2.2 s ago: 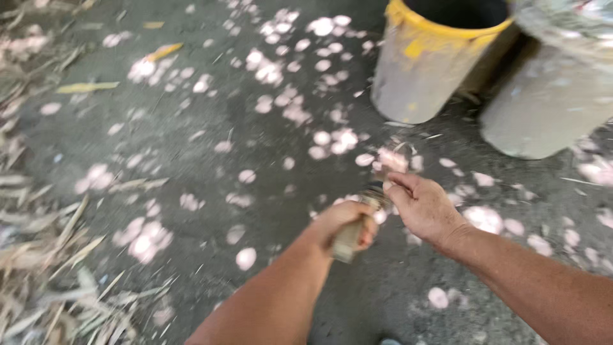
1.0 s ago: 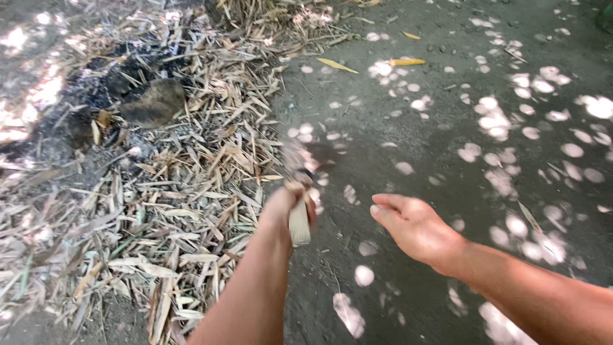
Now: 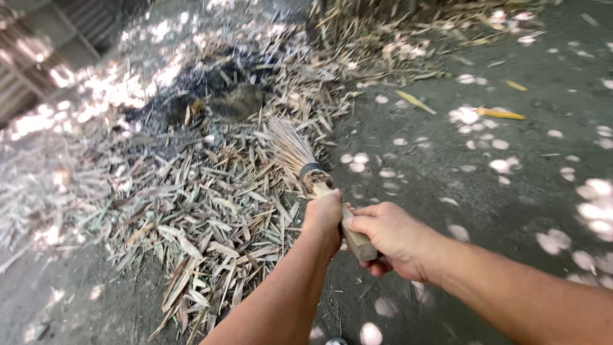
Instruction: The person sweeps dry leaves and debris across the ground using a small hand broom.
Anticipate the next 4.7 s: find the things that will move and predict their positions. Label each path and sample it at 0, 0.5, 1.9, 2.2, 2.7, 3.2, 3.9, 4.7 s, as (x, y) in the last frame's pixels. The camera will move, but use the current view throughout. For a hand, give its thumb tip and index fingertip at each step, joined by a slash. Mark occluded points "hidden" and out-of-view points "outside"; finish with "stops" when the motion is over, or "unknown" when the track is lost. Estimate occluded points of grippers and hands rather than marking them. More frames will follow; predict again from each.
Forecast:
small stick broom with wooden handle: (315, 178) (310, 174) (303, 332) (296, 268) (278, 245) (375, 254) (393, 267) (426, 181)
left hand: (337, 190)/(342, 197) (337, 180)/(345, 187) (335, 300)/(332, 296) (335, 241)/(338, 234) (307, 236)/(316, 238) (391, 234)/(391, 225) (417, 248)/(411, 244) (432, 173)/(434, 171)
right hand: (346, 222)/(338, 232) (326, 193)/(330, 199) (385, 313)/(390, 308) (367, 270)/(381, 270) (359, 287)/(365, 285) (451, 243)/(451, 241) (481, 259)/(484, 262) (512, 177)/(496, 176)

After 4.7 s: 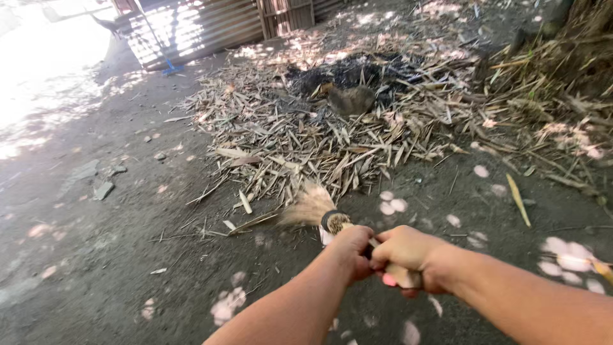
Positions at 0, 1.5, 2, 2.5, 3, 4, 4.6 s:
small stick broom with wooden handle: (336, 223) (299, 180) (255, 179) (310, 150) (251, 170) (209, 164) (253, 139)
left hand: (373, 233)/(382, 236) (337, 191)/(343, 193) (300, 191)/(305, 194) (335, 166)/(341, 169) (286, 179)/(289, 180) (236, 180)/(241, 187) (271, 154)/(275, 159)
right hand: (374, 266)/(371, 259) (316, 195)/(320, 199) (283, 200)/(280, 203) (315, 174)/(314, 172) (289, 190)/(281, 190) (213, 189)/(207, 189) (237, 163)/(240, 160)

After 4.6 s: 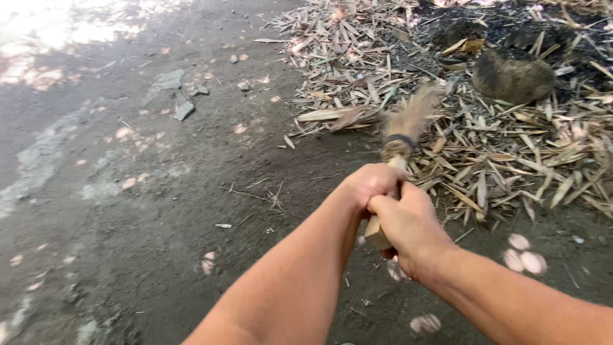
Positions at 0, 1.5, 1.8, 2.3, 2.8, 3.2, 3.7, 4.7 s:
small stick broom with wooden handle: (397, 151) (336, 100) (344, 141) (349, 91) (313, 122) (389, 69) (313, 90) (296, 65)
left hand: (407, 174)/(408, 181) (356, 123)/(349, 126) (369, 157)/(363, 158) (345, 128)/(339, 117) (334, 139)/(326, 143) (384, 103)/(384, 101) (334, 109)/(324, 109) (317, 76)/(310, 82)
right hand: (373, 201)/(374, 191) (461, 106)/(448, 125) (429, 116)/(422, 125) (407, 88)/(404, 93) (386, 105)/(383, 108) (406, 79)/(404, 76) (404, 112)/(398, 115) (417, 59)/(411, 74)

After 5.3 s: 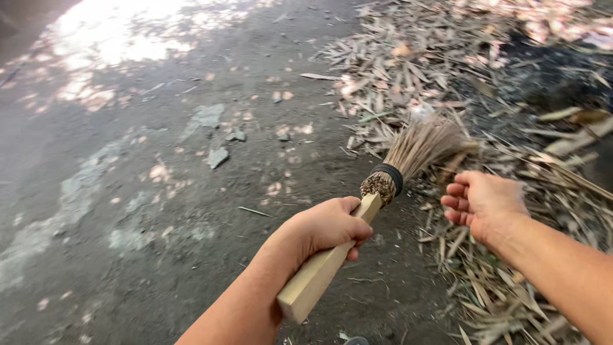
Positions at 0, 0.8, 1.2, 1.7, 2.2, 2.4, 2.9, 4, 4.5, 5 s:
small stick broom with wooden handle: (379, 186) (412, 184) (482, 124) (375, 144) (413, 117) (359, 97) (388, 143) (415, 153) (382, 87) (320, 117)
left hand: (371, 231)/(368, 224) (429, 209)/(425, 210) (469, 157)/(465, 162) (402, 162)/(391, 166) (406, 147)/(405, 148) (354, 131)/(356, 131) (407, 162)/(396, 167) (427, 183)/(413, 179) (376, 120)/(380, 118) (337, 131)/(330, 133)
right hand: (460, 176)/(456, 182) (479, 202)/(475, 209) (527, 168)/(521, 177) (515, 123)/(505, 134) (488, 124)/(482, 135) (450, 105)/(445, 122) (479, 138)/(471, 153) (481, 154)/(474, 166) (445, 133)/(437, 145) (431, 152)/(426, 164)

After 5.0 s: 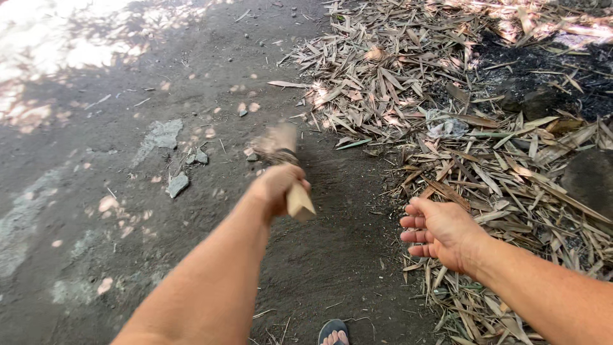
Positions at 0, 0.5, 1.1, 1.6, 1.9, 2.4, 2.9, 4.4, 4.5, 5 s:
small stick broom with wooden handle: (284, 160) (377, 158) (309, 152) (482, 92) (419, 32) (281, 71) (360, 105) (353, 66) (335, 60) (343, 96)
left hand: (304, 177)/(296, 177) (367, 205)/(371, 195) (337, 168)/(344, 176) (450, 132)/(456, 133) (421, 86)/(409, 79) (319, 91)/(311, 99) (389, 139)/(385, 148) (368, 109)/(366, 106) (355, 106)/(351, 101) (374, 121)/(371, 125)
right hand: (413, 202)/(409, 214) (401, 152)/(396, 157) (333, 155)/(318, 185) (455, 118)/(411, 153) (436, 88)/(415, 120) (314, 122)/(315, 123) (353, 145)/(355, 149) (334, 114)/(331, 122) (326, 112)/(322, 122) (344, 122)/(346, 126)

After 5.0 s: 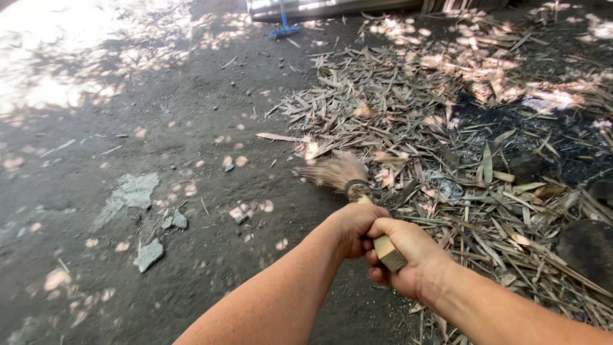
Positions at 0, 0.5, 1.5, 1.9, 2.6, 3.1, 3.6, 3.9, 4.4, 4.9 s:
small stick broom with wooden handle: (358, 192) (360, 157) (483, 148) (405, 124) (379, 146) (348, 111) (320, 145) (400, 137) (370, 103) (334, 149)
left hand: (391, 216)/(388, 220) (379, 211)/(375, 196) (468, 190)/(464, 188) (436, 167)/(420, 157) (402, 180)/(398, 182) (367, 155)/(359, 150) (353, 164)/(357, 168) (411, 166)/(409, 171) (393, 135)/(387, 135) (367, 168)/(369, 173)
right hand: (366, 231)/(368, 234) (344, 227)/(337, 228) (435, 188)/(428, 193) (421, 182)/(408, 191) (380, 181)/(378, 185) (349, 155)/(343, 167) (341, 170)/(339, 175) (384, 167)/(383, 172) (376, 142)/(371, 152) (354, 174)/(353, 178)

